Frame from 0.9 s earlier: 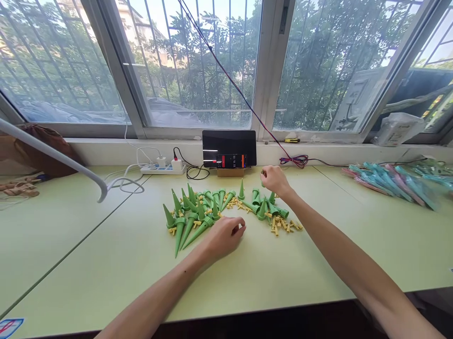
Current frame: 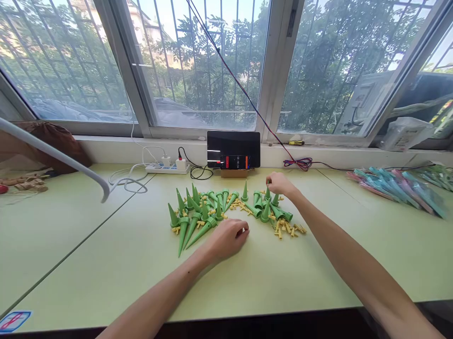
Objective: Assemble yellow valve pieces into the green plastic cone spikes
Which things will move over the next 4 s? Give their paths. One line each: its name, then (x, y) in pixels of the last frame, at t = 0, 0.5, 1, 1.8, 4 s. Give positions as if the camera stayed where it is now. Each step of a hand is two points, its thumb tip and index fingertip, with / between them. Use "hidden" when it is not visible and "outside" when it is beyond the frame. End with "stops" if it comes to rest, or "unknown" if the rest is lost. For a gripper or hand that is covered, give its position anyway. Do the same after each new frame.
green plastic cone spike: (265, 212) (265, 212) (266, 212) (286, 198) (282, 199)
left hand: (246, 232)/(245, 240) (246, 232)/(247, 240) (247, 232)/(246, 240) (246, 232)/(243, 240) (254, 226)/(250, 236)
right hand: (272, 187)/(267, 187) (270, 178)/(270, 179) (262, 196)/(267, 202) (289, 182)/(291, 194) (285, 219)/(283, 218)

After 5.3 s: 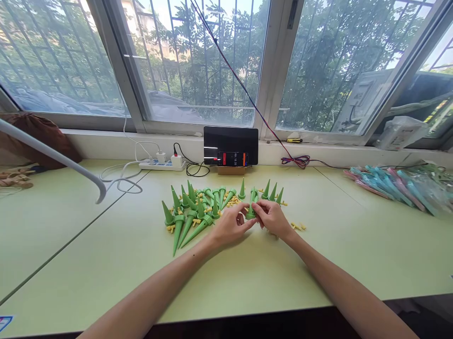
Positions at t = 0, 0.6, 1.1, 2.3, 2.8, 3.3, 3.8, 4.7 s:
green plastic cone spike: (251, 211) (241, 201) (240, 202) (242, 201) stops
left hand: (256, 220)/(253, 210) (246, 209)/(242, 199) (245, 208)/(241, 197) (246, 210)/(243, 198) stops
right hand: (252, 204)/(256, 215) (254, 204)/(254, 210) (248, 218)/(241, 210) (250, 221)/(244, 222) (250, 220)/(247, 224) (250, 216)/(244, 219) (251, 207)/(250, 206) (250, 207)/(253, 200)

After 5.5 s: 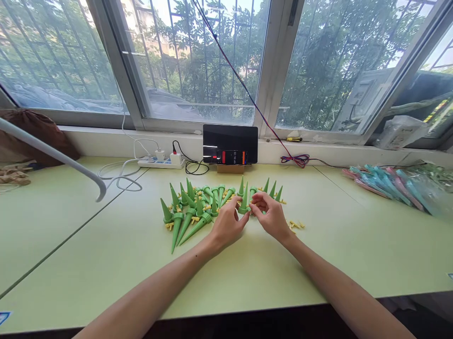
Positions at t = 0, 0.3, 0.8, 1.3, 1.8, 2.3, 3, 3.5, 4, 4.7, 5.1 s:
right hand: (250, 205)/(252, 200) (250, 204)/(252, 201) (249, 204)/(252, 204) (250, 203)/(252, 203) (249, 203)/(252, 203) (248, 205)/(250, 202) (250, 206)/(247, 203) (250, 207)/(247, 205) (250, 207)/(247, 207) (249, 206)/(251, 216) (250, 206)/(254, 217)

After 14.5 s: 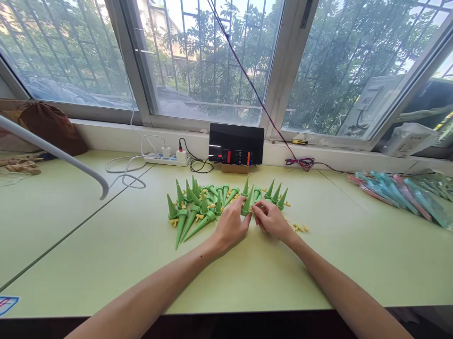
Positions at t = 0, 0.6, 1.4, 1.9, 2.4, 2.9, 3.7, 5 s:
left hand: (250, 212)/(249, 202) (252, 215)/(250, 202) (252, 215)/(250, 214) (251, 217)/(251, 212) (252, 220)/(253, 201) (251, 218)/(252, 210) (250, 220)/(252, 211) (253, 220)/(251, 213)
right hand: (251, 205)/(255, 213) (251, 209)/(255, 214) (252, 212)/(256, 217) (252, 212)/(254, 217) (250, 213)/(251, 218) (250, 215)/(250, 219) (249, 215)/(250, 222) (247, 212)/(249, 220)

